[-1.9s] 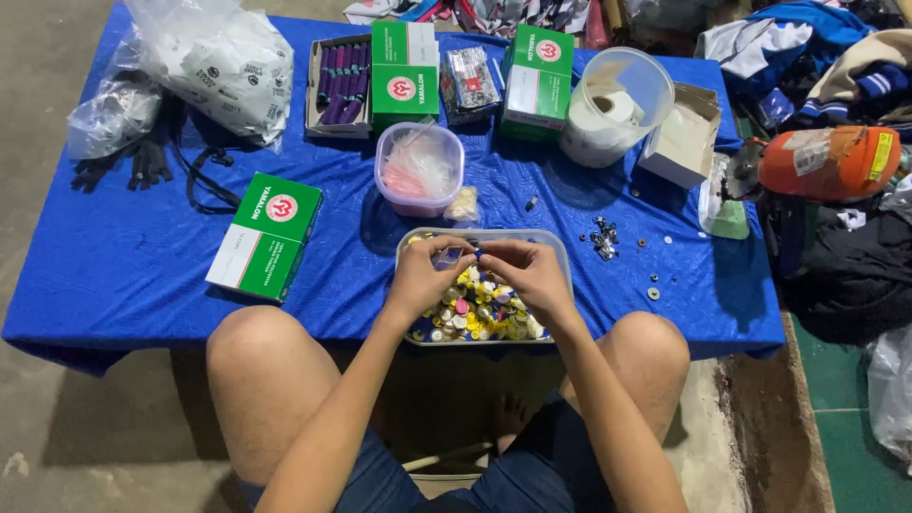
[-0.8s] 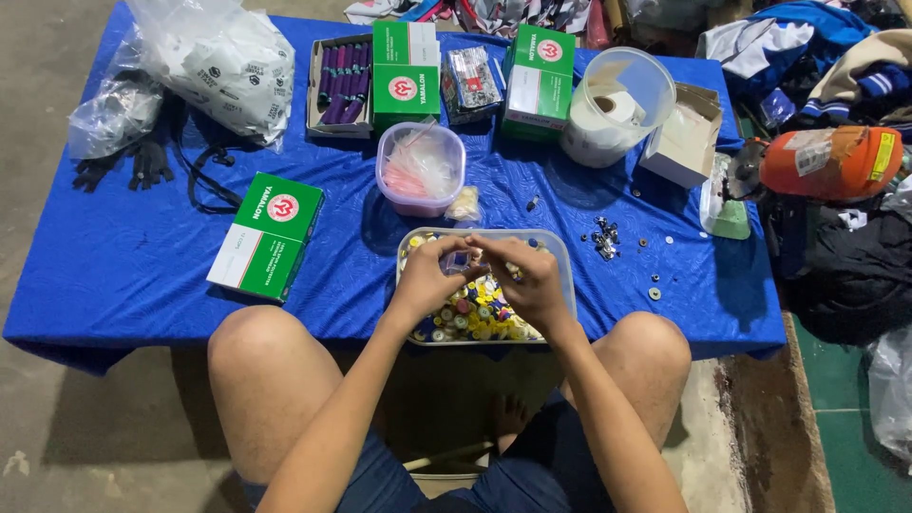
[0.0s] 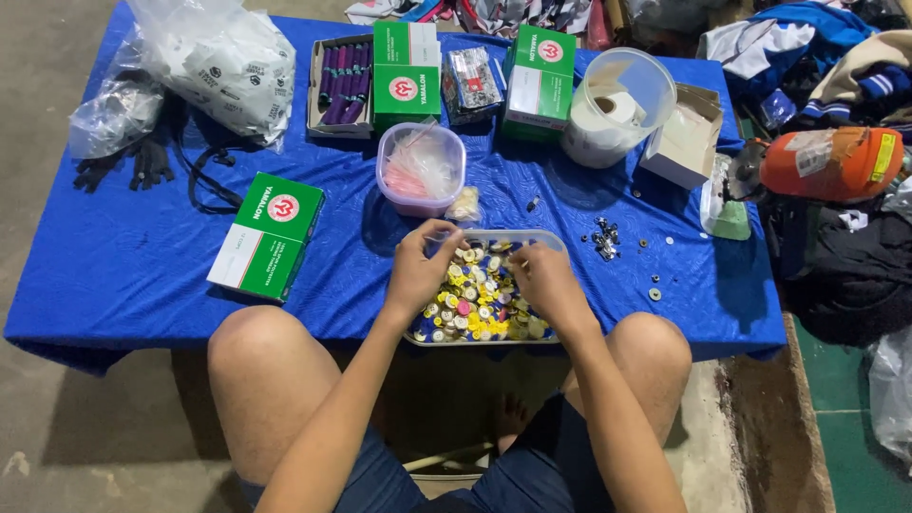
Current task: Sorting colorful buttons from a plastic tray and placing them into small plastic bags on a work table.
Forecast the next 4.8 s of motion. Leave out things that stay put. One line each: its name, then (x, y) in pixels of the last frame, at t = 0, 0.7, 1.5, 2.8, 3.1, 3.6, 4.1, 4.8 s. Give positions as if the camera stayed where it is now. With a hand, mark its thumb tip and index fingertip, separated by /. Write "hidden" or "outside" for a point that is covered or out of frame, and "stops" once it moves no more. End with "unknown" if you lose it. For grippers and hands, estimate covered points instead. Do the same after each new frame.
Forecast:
small clear plastic bag with dark buttons: (440, 238) (433, 235) (450, 251) (446, 247) (448, 248) (449, 252) (451, 253) (466, 267)
left hand: (463, 234)/(466, 237) (453, 228)/(454, 232) (470, 255)/(470, 242) (461, 249)/(461, 238) (465, 255)/(467, 239) (467, 257)/(465, 242) (475, 251)/(475, 241) (478, 267)/(482, 263)
right hand: (515, 262)/(511, 259) (482, 276)/(484, 254) (475, 262)/(474, 242) (478, 252)/(471, 245) (484, 251)/(475, 243) (481, 245)/(476, 233) (471, 254)/(474, 243) (471, 254)/(468, 252)

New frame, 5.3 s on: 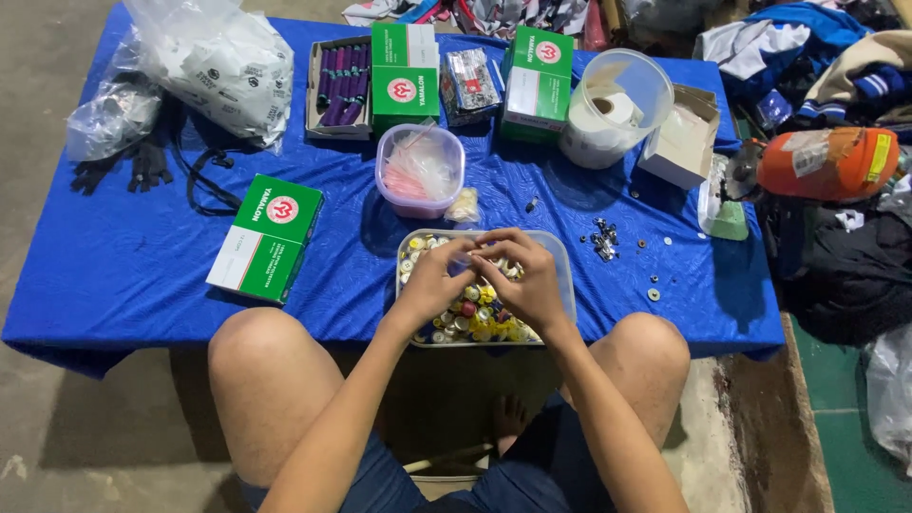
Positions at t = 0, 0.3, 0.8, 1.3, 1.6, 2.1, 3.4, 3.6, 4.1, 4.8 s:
small clear plastic bag with dark buttons: (462, 265) (466, 268) (479, 179) (470, 194) (473, 190) (481, 184) stops
small clear plastic bag with cream buttons: hidden hidden hidden hidden hidden (433, 206) (483, 240) (479, 239) stops
left hand: (480, 272)/(487, 242) (485, 288)/(475, 226) (452, 223)/(447, 222) (458, 231)/(455, 233) (458, 232)/(454, 235) (453, 207)/(448, 206) (476, 214)/(476, 214) (483, 216)/(495, 223) (470, 207)/(485, 200) (452, 201)/(477, 195)
right hand: (470, 259)/(471, 254) (471, 265)/(476, 269) (484, 155)/(490, 160) (480, 193)/(470, 191) (486, 185)/(479, 179) (487, 239)/(493, 236) (510, 244)/(488, 239) (483, 259)/(469, 248) (484, 258)/(484, 241) (482, 257)/(480, 258)

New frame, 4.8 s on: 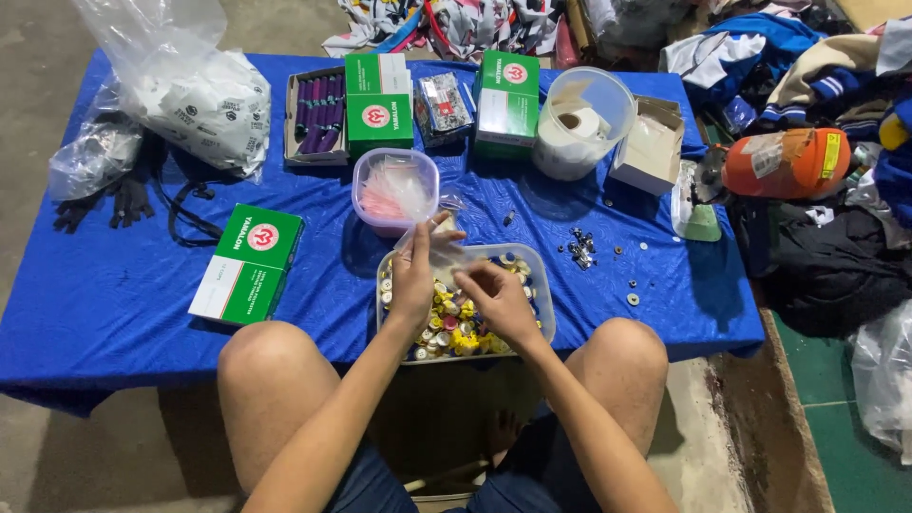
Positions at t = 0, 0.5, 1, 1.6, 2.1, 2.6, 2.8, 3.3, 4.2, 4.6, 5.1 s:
small clear plastic bag with cream buttons: (443, 256) (442, 258) (461, 262) (479, 257) (475, 250) (476, 266) (429, 241) (433, 245) (451, 271) (440, 256) (433, 257)
left hand: (418, 222)/(444, 215) (428, 224)/(446, 217) (472, 266)/(465, 283) (467, 259)/(464, 252) (452, 244)/(457, 237) (475, 263)/(477, 260) (448, 234)/(442, 229) (459, 252)/(441, 227) (470, 291)/(464, 252) (461, 259)/(453, 233) (453, 258)/(442, 239)
right hand: (452, 275)/(451, 276) (468, 266)/(458, 280) (474, 268)/(482, 248) (506, 252)/(501, 255) (509, 249)/(509, 256) (481, 271)/(479, 265) (501, 261)/(494, 253) (477, 272)/(485, 262) (478, 266)/(478, 252) (483, 264)/(479, 252) (477, 293)/(479, 276)

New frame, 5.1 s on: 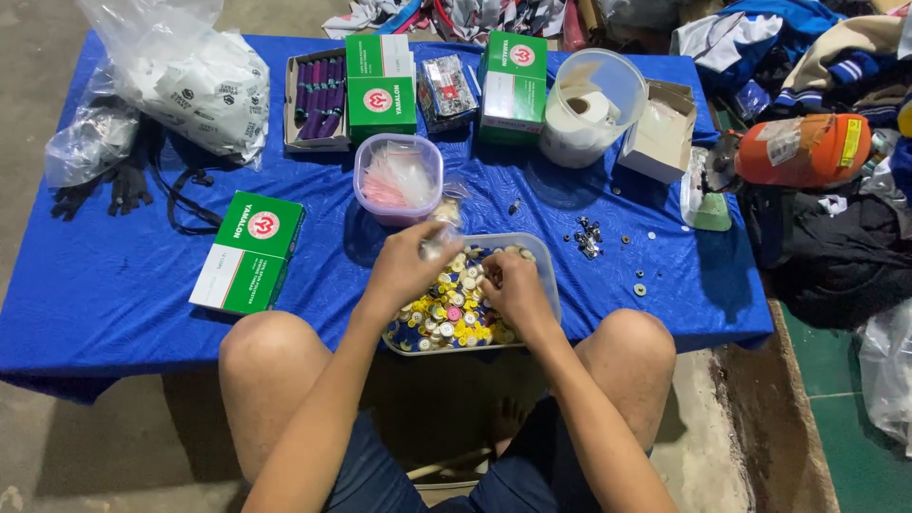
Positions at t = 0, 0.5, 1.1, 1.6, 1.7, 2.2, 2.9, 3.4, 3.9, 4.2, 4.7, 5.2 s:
small clear plastic bag with cream buttons: (437, 245) (456, 263) (462, 260) (445, 254) (443, 257) (470, 246) (459, 238) (446, 240) (442, 220) (444, 227) (458, 250) (456, 247)
left hand: (459, 246)/(447, 227) (474, 278)/(465, 245) (482, 280)/(474, 244) (465, 232)/(457, 216) (463, 231)/(457, 219) (430, 203)/(465, 228) (452, 250)/(437, 207) (464, 255)/(457, 218) (438, 214)/(443, 195) (459, 227)/(458, 207) (472, 255)/(471, 228) (473, 247)/(473, 231)
right hand: (482, 282)/(484, 265) (485, 255)/(491, 237) (484, 258)/(484, 249) (490, 270)/(483, 260) (483, 267)/(479, 257) (501, 242)/(496, 243) (482, 258)/(477, 247) (501, 243)/(494, 239) (469, 285)/(460, 268) (483, 265)/(480, 258) (483, 253)/(487, 242) (485, 252)/(490, 234)

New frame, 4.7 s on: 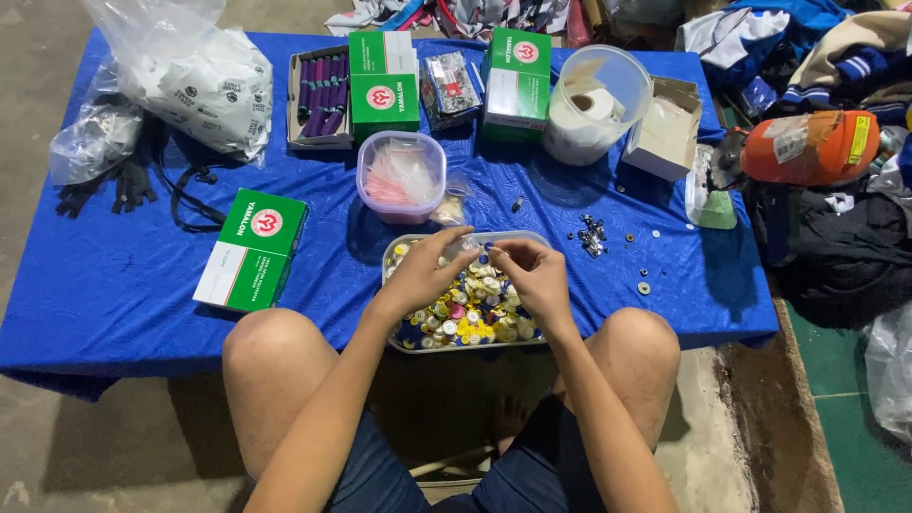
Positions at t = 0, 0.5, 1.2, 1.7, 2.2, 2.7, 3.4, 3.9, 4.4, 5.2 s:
small clear plastic bag with cream buttons: (462, 248) (460, 245) (457, 252) (466, 255) (463, 242) (449, 229) (455, 244) (450, 246) (464, 255) (447, 240)
left hand: (476, 253)/(475, 226) (477, 245)/(477, 229) (482, 273)/(476, 226) (490, 276)/(482, 231) (484, 251)/(474, 223) (448, 215)/(460, 211) (477, 242)/(470, 222) (471, 256)/(469, 224) (484, 266)/(484, 242) (470, 233)/(471, 229)
right hand: (487, 251)/(490, 240) (489, 250)/(494, 232) (498, 243)/(504, 229) (498, 260)/(484, 234) (510, 243)/(504, 222) (478, 285)/(474, 269) (485, 255)/(482, 248) (480, 256)/(479, 244) (484, 250)/(485, 240) (484, 290)/(477, 265)

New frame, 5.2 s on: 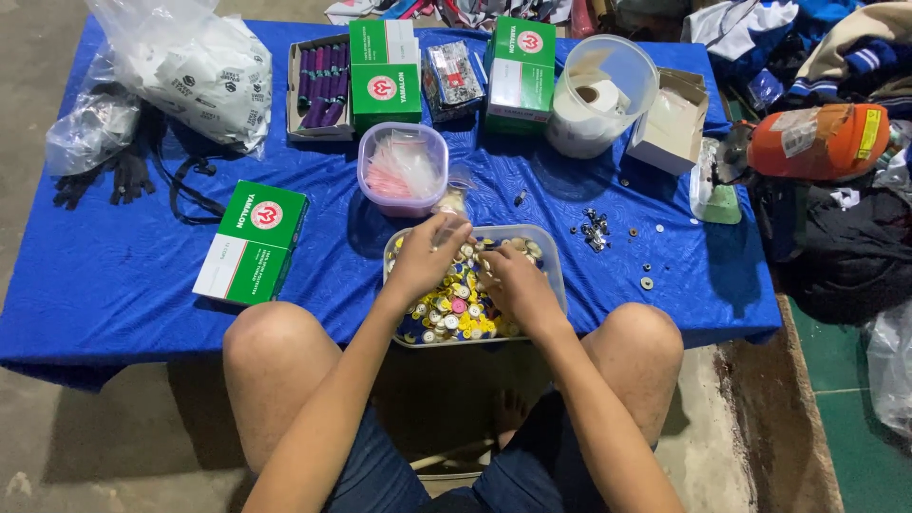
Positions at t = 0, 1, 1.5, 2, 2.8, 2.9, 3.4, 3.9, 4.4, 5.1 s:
small clear plastic bag with cream buttons: (449, 232) (455, 247) (452, 240) (452, 240) (454, 243) (454, 243) (452, 241) (465, 251) (460, 250) (458, 255)
tan round button: hidden (476, 247) (479, 246) (479, 242) (482, 247) (481, 246) (480, 242) (493, 237) hidden hidden
left hand: (472, 226)/(473, 221) (476, 259)/(469, 236) (472, 250)/(472, 231) (472, 251)/(474, 230) (476, 258)/(478, 230) (479, 259)/(480, 230) (479, 253)/(480, 233) (490, 263)/(487, 247) (487, 257)/(478, 247) (479, 262)/(466, 252)
right hand: (486, 284)/(479, 258) (471, 259)/(478, 246) (473, 261)/(480, 235) (484, 252)/(481, 235) (481, 255)/(482, 229) (481, 256)/(484, 228) (482, 250)/(485, 238) (499, 237)/(494, 230) (499, 241)/(484, 224) (488, 289)/(481, 281)

